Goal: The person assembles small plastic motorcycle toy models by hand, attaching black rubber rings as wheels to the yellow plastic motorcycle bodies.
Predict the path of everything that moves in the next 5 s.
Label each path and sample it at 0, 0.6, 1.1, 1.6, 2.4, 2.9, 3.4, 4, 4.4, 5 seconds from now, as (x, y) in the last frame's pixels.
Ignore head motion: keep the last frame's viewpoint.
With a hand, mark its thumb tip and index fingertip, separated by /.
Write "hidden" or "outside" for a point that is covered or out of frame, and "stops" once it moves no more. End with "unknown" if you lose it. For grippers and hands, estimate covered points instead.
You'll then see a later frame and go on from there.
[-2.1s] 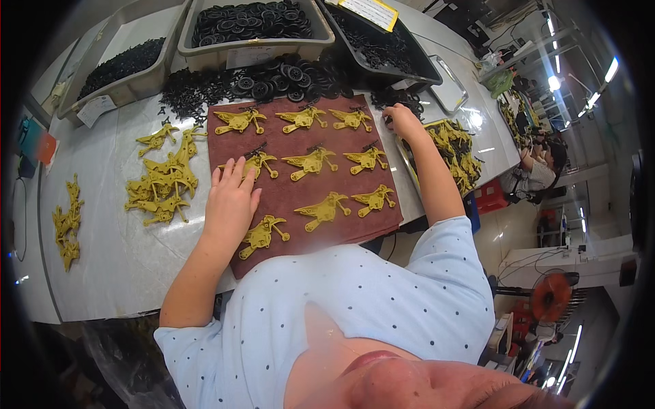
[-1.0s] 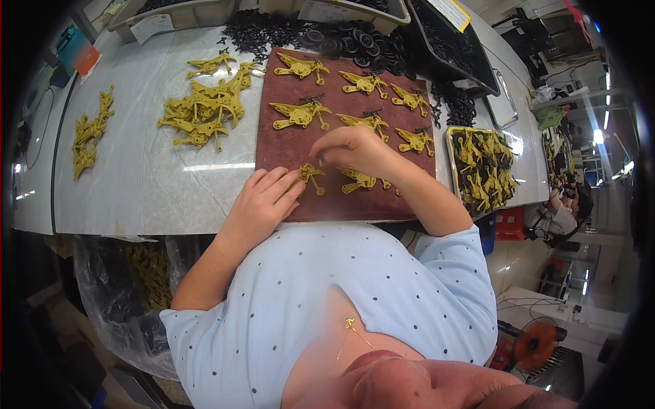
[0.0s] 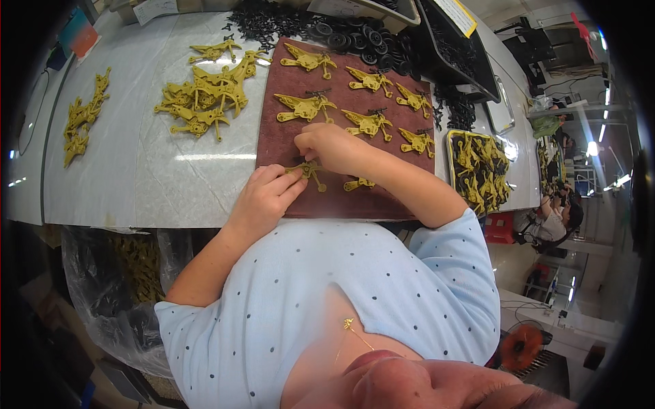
black toy handlebar: (303, 161) hidden hidden (306, 160) (299, 147) stops
black toy handlebar: hidden hidden hidden hidden hidden (441, 113) (376, 161) (373, 159) stops
left hand: (292, 196)/(302, 181) (290, 196)/(302, 181) (290, 196)/(301, 180) (286, 196)/(299, 179) (282, 187)/(291, 171) (344, 197)/(356, 182) (350, 194)/(363, 181) (347, 192)/(359, 180) (347, 191)/(359, 178) (354, 188)/(363, 175)
right hand: (319, 156)/(309, 155) (304, 166)/(309, 155) (303, 165)/(308, 156) (313, 159)/(308, 155) (437, 111)/(439, 107) (437, 118)/(437, 111) (380, 158)/(377, 153) (376, 161)/(373, 157) (384, 150)/(379, 147) (432, 118)/(437, 115)

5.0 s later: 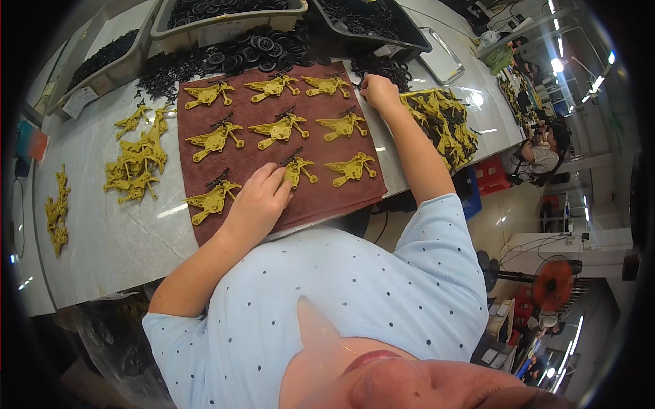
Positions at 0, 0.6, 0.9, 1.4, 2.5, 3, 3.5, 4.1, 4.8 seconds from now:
black toy handlebar: (360, 86) (360, 149) (356, 153) hidden hidden hidden hidden (354, 152) (354, 152)
left hand: (285, 197)/(289, 181) (345, 191)/(353, 178) (345, 189)/(352, 176) (343, 190)/(351, 175) (316, 198)/(326, 181) (265, 219)/(263, 207) (273, 207)/(270, 195) (272, 215)/(268, 210) (203, 182)/(206, 166)
right hand: (363, 94)/(368, 89) (368, 146)/(362, 140) (365, 149)/(357, 147) (360, 151)/(356, 150) (350, 174)/(344, 176) (345, 201)/(342, 204) (343, 224)/(344, 226) (346, 240)/(343, 246) (337, 191)/(333, 198)

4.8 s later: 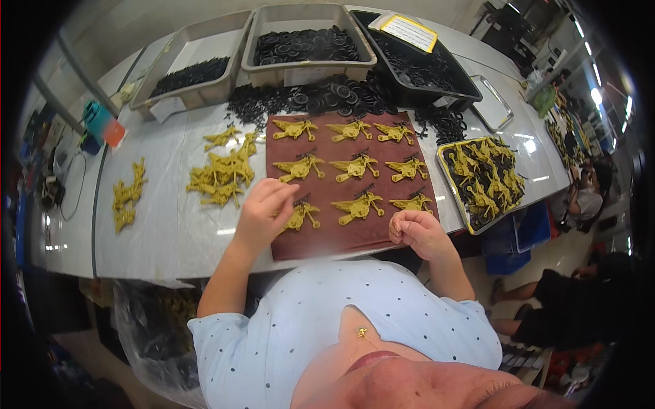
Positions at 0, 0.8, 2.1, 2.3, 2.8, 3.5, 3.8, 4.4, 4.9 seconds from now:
black toy wheel: hidden (300, 101) (275, 137) stops
black toy wheel: hidden (310, 105) (305, 130) (308, 139) stops
black toy wheel: hidden hidden hidden hidden hidden (354, 115) (368, 135) stops
black toy wheel: hidden hidden hidden hidden hidden (294, 107) (297, 102) (333, 143) (331, 141)
left hand: (288, 200)/(293, 187) (300, 109)/(299, 101) (276, 148)/(273, 136) (277, 147)/(273, 136) (287, 131)/(285, 124) (294, 113)/(294, 105) (298, 110)/(297, 94) (331, 152)/(333, 139) (321, 117)/(321, 104)
right hand: (399, 222)/(395, 228) (318, 114)/(313, 104) (323, 136)/(322, 134) (326, 147)/(326, 145) (337, 125)/(328, 117) (359, 127)/(350, 107) (374, 146)/(365, 130) (379, 123)/(377, 112) (380, 115)/(384, 101)

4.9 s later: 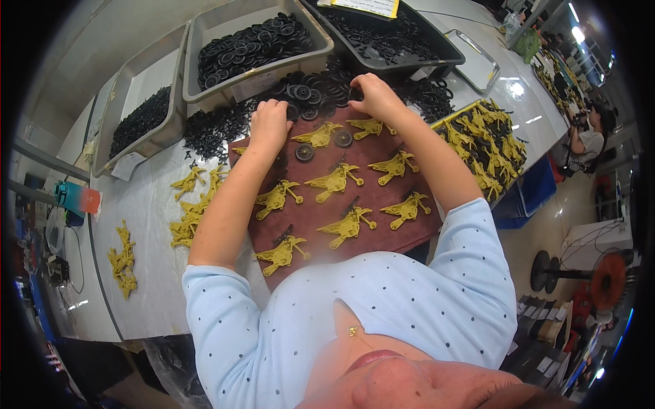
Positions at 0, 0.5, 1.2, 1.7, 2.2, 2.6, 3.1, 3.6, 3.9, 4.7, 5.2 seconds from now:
black toy wheel: (355, 94) (395, 129) stops
black toy wheel: (291, 112) (318, 122) (357, 138) stops
black toy wheel: hidden hidden hidden hidden hidden hidden (366, 93) (389, 102) (417, 163) (417, 168) (416, 169)
black toy wheel: hidden hidden hidden hidden hidden hidden hidden (325, 105) (366, 155) (381, 179) (382, 178)
left hand: (288, 123)/(284, 108) (294, 116)/(283, 100) (356, 146)/(352, 127) (357, 146)/(352, 135) (356, 144)/(356, 129) (358, 145)/(356, 129) (322, 109)/(325, 100) (321, 100)/(321, 94) (367, 151)/(368, 142) (375, 191)/(378, 171) (378, 188)/(380, 166)
right hand: (354, 104)/(354, 86) (393, 138)/(392, 120) (390, 139)/(390, 123) (392, 140)/(391, 123) (395, 135)/(393, 119) (392, 138)/(390, 123) (367, 104)/(368, 94) (386, 111)/(389, 95) (417, 173)/(415, 152) (414, 177)/(413, 158) (416, 179)/(413, 162)

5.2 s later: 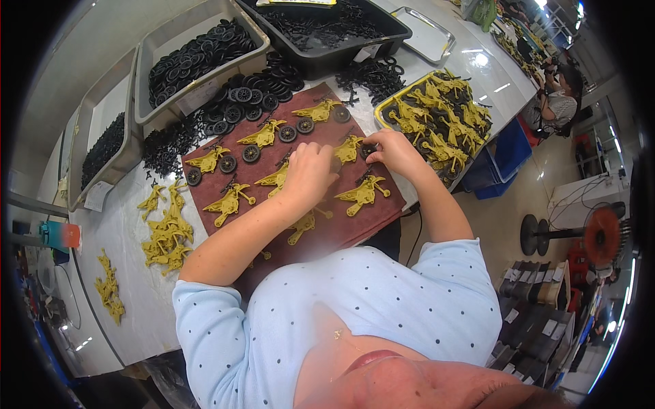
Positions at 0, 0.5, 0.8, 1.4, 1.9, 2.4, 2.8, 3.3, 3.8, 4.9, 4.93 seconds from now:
black toy wheel: hidden hidden hidden (280, 97) (285, 111) (313, 172) (310, 172) stops
black toy wheel: hidden hidden hidden (255, 113) (253, 115) (242, 115) (272, 195) stops
black toy wheel: hidden hidden hidden hidden hidden hidden hidden hidden (244, 103) (250, 208) (250, 207)
left hand: (332, 177)/(330, 155) (333, 183)/(334, 163) (333, 181)/(331, 164) (250, 121)/(254, 111) (251, 122)/(252, 110) (245, 126)/(239, 103) (276, 204)/(268, 182) (269, 181)/(256, 170) (238, 122)/(231, 109) (232, 228)/(215, 214) (232, 228)/(216, 214)
right hand: (372, 162)/(367, 144) (369, 163)/(366, 142) (368, 162)/(365, 141) (284, 106)/(283, 97) (294, 117)/(295, 109) (316, 162)/(313, 158) (315, 160)/(316, 161) (282, 125)/(285, 120) (251, 113)/(249, 95) (265, 206)/(257, 200) (266, 207)/(255, 200)

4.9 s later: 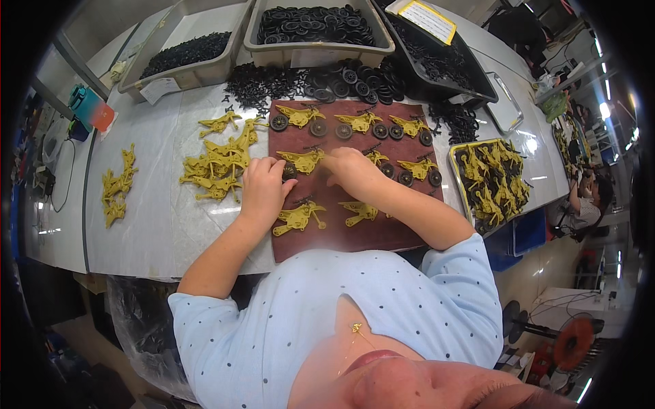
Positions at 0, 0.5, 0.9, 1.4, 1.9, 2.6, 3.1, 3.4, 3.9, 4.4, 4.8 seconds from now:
black toy wheel: hidden hidden hidden (325, 86) (323, 216) (319, 221) (321, 222) (321, 222) (321, 222) (321, 222) hidden
black toy wheel: hidden hidden hidden hidden hidden hidden hidden (353, 75) (350, 73) (352, 134) (372, 218)
left hand: (291, 184)/(284, 163) (290, 180)/(281, 164) (284, 172)/(268, 161) (310, 89)/(308, 80) (309, 86)/(306, 73) (279, 238)/(271, 216) (281, 240)/(274, 218) unknown
right hand: (332, 179)/(326, 169) (332, 177)/(325, 168) (324, 152)/(324, 143) (324, 94)/(330, 82) (334, 227)/(328, 208) (327, 234)/(321, 215) (358, 104)/(359, 97) (354, 87)/(359, 68) (348, 80)/(353, 63) (350, 152)/(345, 121) (370, 233)/(371, 198)

